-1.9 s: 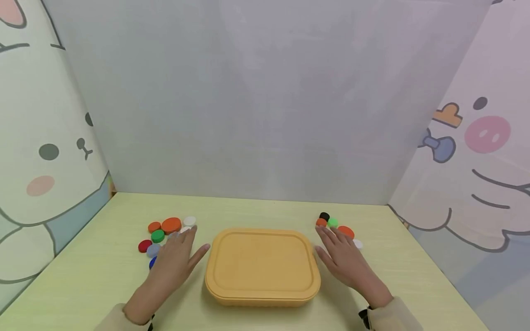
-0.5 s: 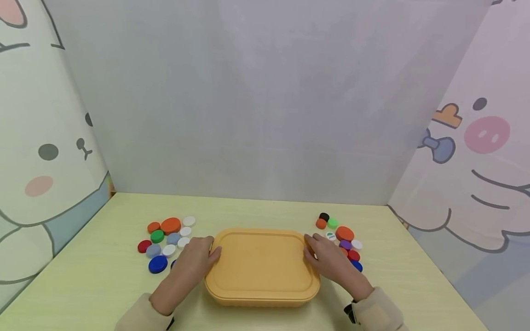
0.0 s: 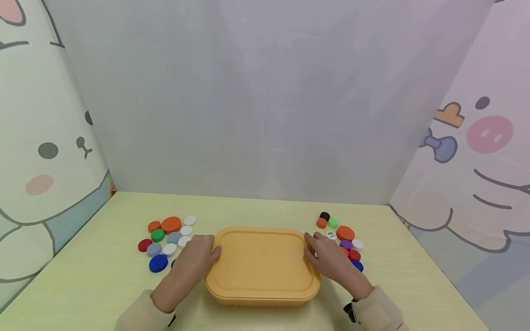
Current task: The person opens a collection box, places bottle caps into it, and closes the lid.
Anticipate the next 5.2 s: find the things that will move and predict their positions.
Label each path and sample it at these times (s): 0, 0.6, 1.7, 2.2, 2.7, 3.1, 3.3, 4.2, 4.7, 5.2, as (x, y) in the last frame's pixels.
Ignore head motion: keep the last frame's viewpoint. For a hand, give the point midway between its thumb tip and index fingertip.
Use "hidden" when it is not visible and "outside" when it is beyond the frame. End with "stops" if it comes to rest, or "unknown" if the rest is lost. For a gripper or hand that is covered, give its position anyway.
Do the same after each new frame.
yellow plastic box lid: (263, 262) (262, 254) (265, 205) (263, 192) (260, 200) (260, 204) (260, 207) (258, 214) stops
left hand: (214, 255) (214, 244) (219, 191) (220, 181) (220, 195) (223, 204) (225, 210) (221, 227) (217, 234) (219, 233)
right hand: (305, 246) (307, 235) (311, 187) (308, 178) (301, 193) (299, 203) (297, 209) (294, 231) (292, 239) (293, 238)

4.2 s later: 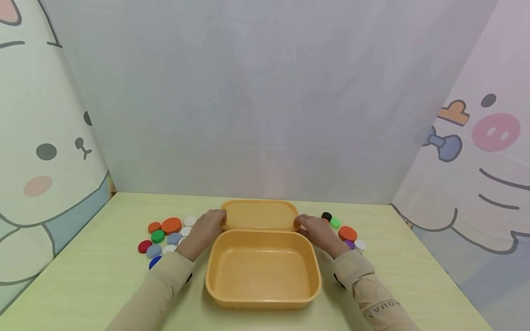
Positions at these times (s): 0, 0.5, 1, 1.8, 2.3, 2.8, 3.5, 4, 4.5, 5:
plain white bottle cap: (329, 254) (329, 254) (329, 254) (329, 254) (329, 254) (329, 254) (328, 251) (324, 241) (309, 234) (292, 243)
left hand: (221, 228) (217, 235) (219, 234) (220, 225) (222, 239) (219, 245) (220, 246) stops
right hand: (295, 232) (293, 240) (294, 239) (321, 236) (330, 249) (333, 258) (332, 256) (327, 246) (313, 238) (292, 248)

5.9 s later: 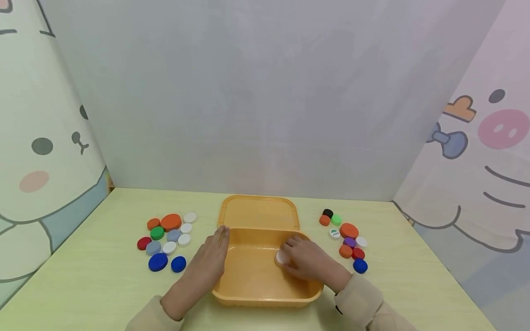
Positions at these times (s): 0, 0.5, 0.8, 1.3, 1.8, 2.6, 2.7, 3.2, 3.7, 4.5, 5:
white bottle cap with green logo: (335, 234) (335, 234) (335, 234) (335, 234) (335, 234) (335, 234) (335, 234) (335, 233) (335, 233) (330, 227) (316, 227)
right hand: (283, 265) (283, 267) (283, 267) (285, 252) (311, 229) (334, 232) (335, 232) (337, 235) (336, 237) (332, 231) (316, 231)

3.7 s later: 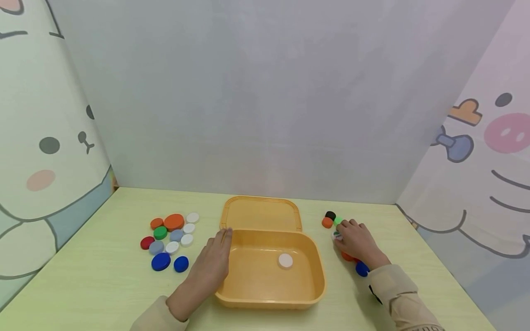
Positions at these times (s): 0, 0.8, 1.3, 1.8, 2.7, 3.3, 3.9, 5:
white bottle cap with green logo: (338, 235) (333, 229) (319, 229) (300, 242) (292, 268) (294, 273) stops
right hand: (339, 239) (334, 233) (319, 233) (302, 247) (291, 277) (294, 281) (294, 280) (331, 244)

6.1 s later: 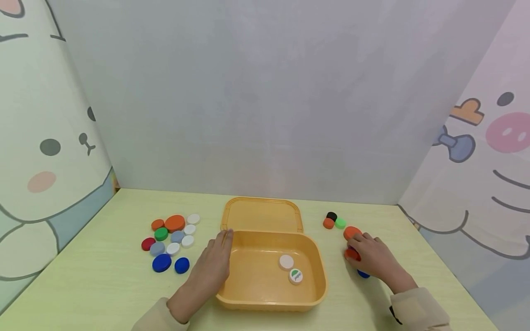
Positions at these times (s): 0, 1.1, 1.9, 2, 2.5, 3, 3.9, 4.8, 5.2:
orange bottle cap: (350, 254) (347, 250) (325, 240) (321, 241) (301, 252) (285, 267) (283, 273) stops
right hand: (351, 257) (351, 256) (329, 247) (325, 247) (301, 258) (286, 273) (282, 280) (300, 258) (323, 248)

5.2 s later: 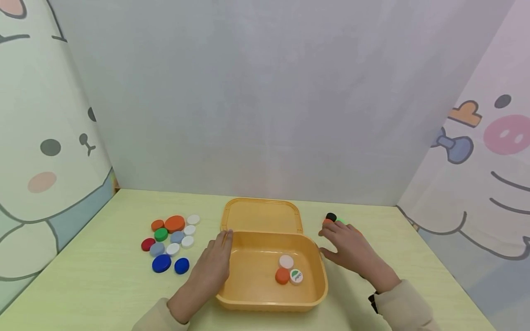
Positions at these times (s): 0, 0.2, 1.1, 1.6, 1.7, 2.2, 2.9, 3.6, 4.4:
red bottle cap: (362, 259) (362, 259) (362, 259) (362, 259) (362, 258) (362, 257) (349, 248) (320, 245) (304, 256)
right hand: (323, 248) (335, 249) (366, 265) (367, 267) (367, 267) (365, 265) (353, 255) (323, 251) (304, 261)

